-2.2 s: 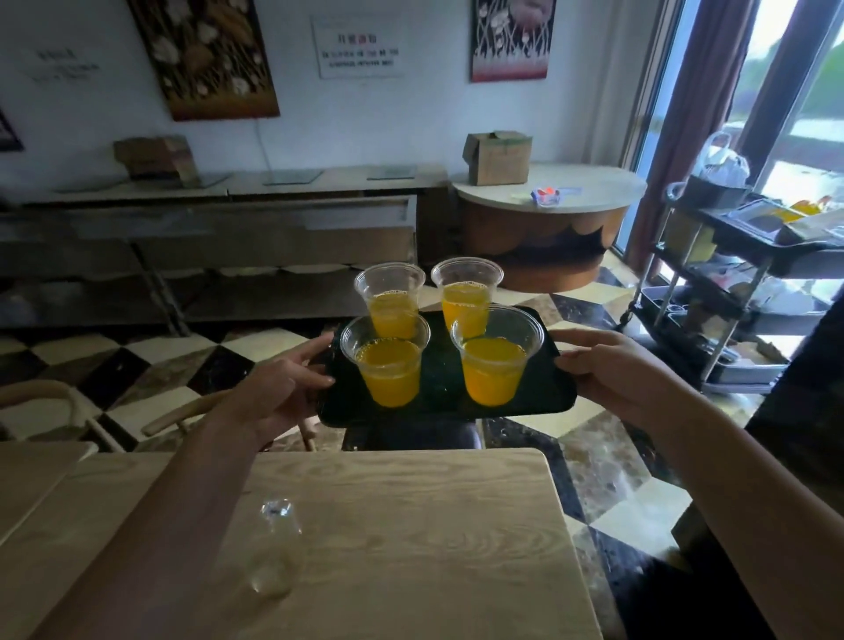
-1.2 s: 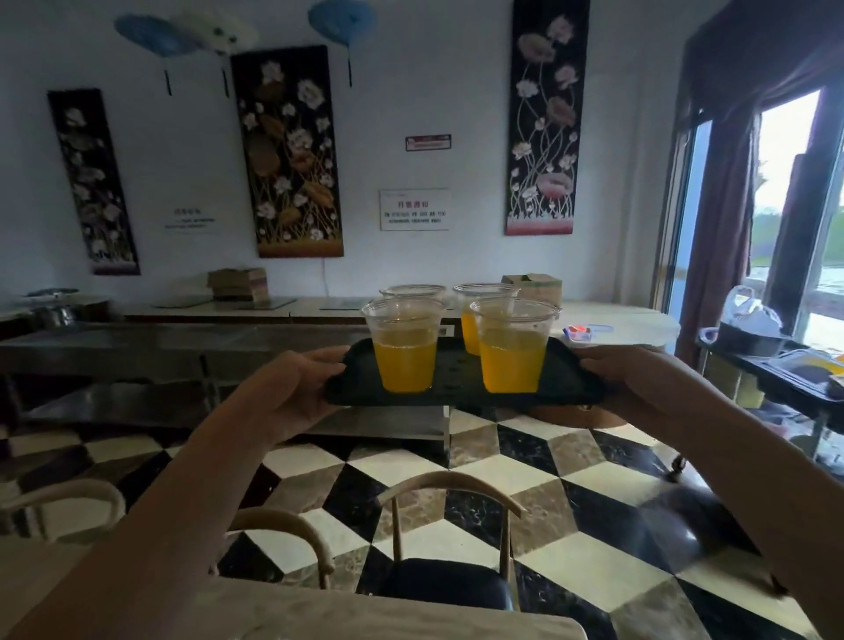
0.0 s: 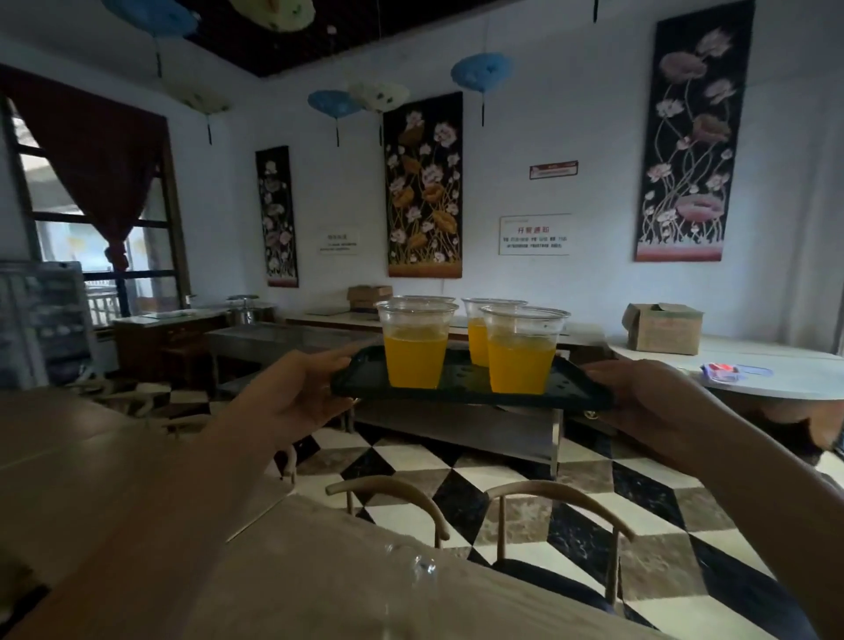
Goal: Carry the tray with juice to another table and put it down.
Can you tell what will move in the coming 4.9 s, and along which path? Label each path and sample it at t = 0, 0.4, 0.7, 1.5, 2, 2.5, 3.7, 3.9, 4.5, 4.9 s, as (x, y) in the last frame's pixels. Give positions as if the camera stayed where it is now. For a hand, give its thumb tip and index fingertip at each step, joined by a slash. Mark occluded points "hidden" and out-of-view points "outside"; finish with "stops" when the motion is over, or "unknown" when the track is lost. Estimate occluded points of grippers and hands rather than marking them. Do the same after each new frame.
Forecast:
dark green tray with four cups of juice: (468, 379) (373, 431) (288, 443) outside outside hidden outside outside outside outside
left hand: (346, 372)/(369, 356) (193, 445)/(237, 410) (38, 469)/(97, 430) unknown
right hand: (588, 379)/(571, 374) (520, 421)/(506, 410) (454, 414)/(441, 402) (258, 484)/(230, 475) outside outside outside outside outside outside

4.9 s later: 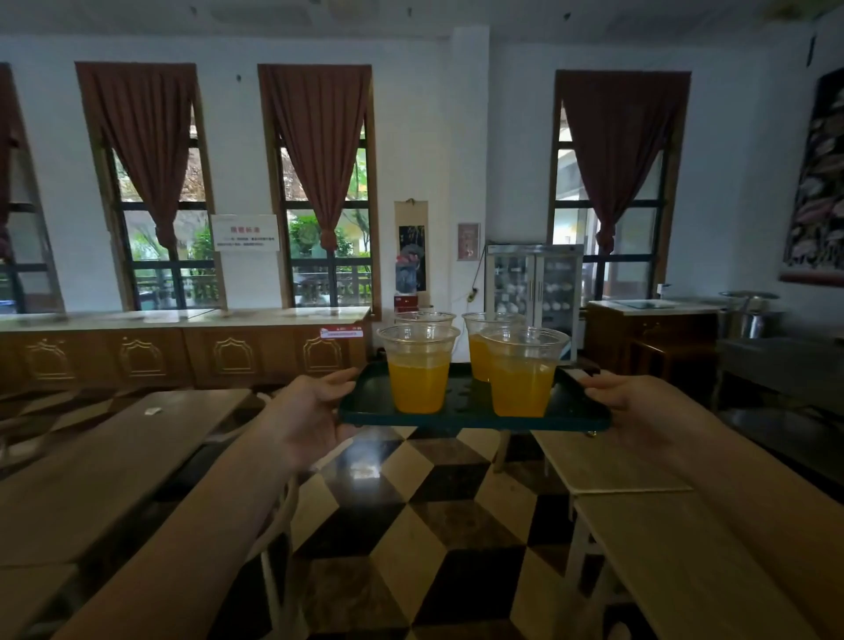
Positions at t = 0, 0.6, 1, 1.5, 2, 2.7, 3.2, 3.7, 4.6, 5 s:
dark green tray with four cups of juice: (471, 401) (458, 329) (452, 313) (453, 298) (478, 295) (524, 289) (540, 282) (559, 294) (598, 330) (596, 353)
left hand: (352, 391)/(368, 375) (397, 324)/(402, 318) (409, 306)/(415, 302) (417, 291)/(422, 287) (447, 289)/(451, 287) (497, 286)/(503, 283) (522, 277)/(528, 274) (546, 289)/(553, 285) (582, 326)/(593, 323) (580, 348)/(591, 345)
right hand: (590, 395)/(566, 382) (518, 326)/(511, 323) (498, 315)/(494, 314) (491, 301)/(489, 299) (510, 295)/(508, 294) (551, 289)/(552, 287) (561, 285)/(560, 282) (573, 296)/(574, 294) (613, 333)/(619, 330) (606, 359)/(615, 358)

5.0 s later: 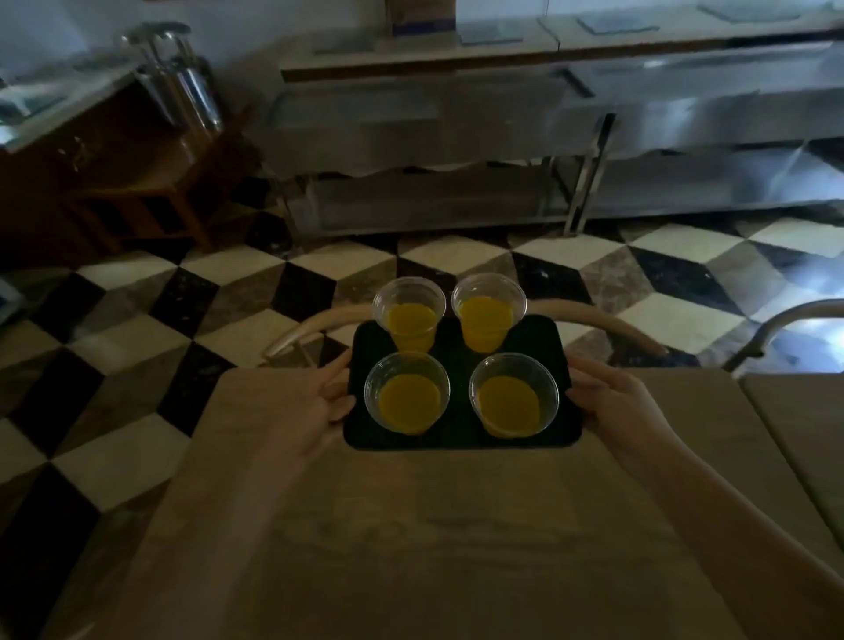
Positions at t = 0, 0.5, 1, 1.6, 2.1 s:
dark green tray with four cups of juice: (460, 383) (458, 462) (473, 515) stops
left hand: (356, 395)/(359, 355) (369, 482)/(377, 439) (389, 534)/(390, 490) (393, 545)/(398, 496) (394, 539)/(399, 491)
right hand: (576, 395)/(562, 362) (557, 492)/(544, 454) (563, 552)/(552, 512) stops

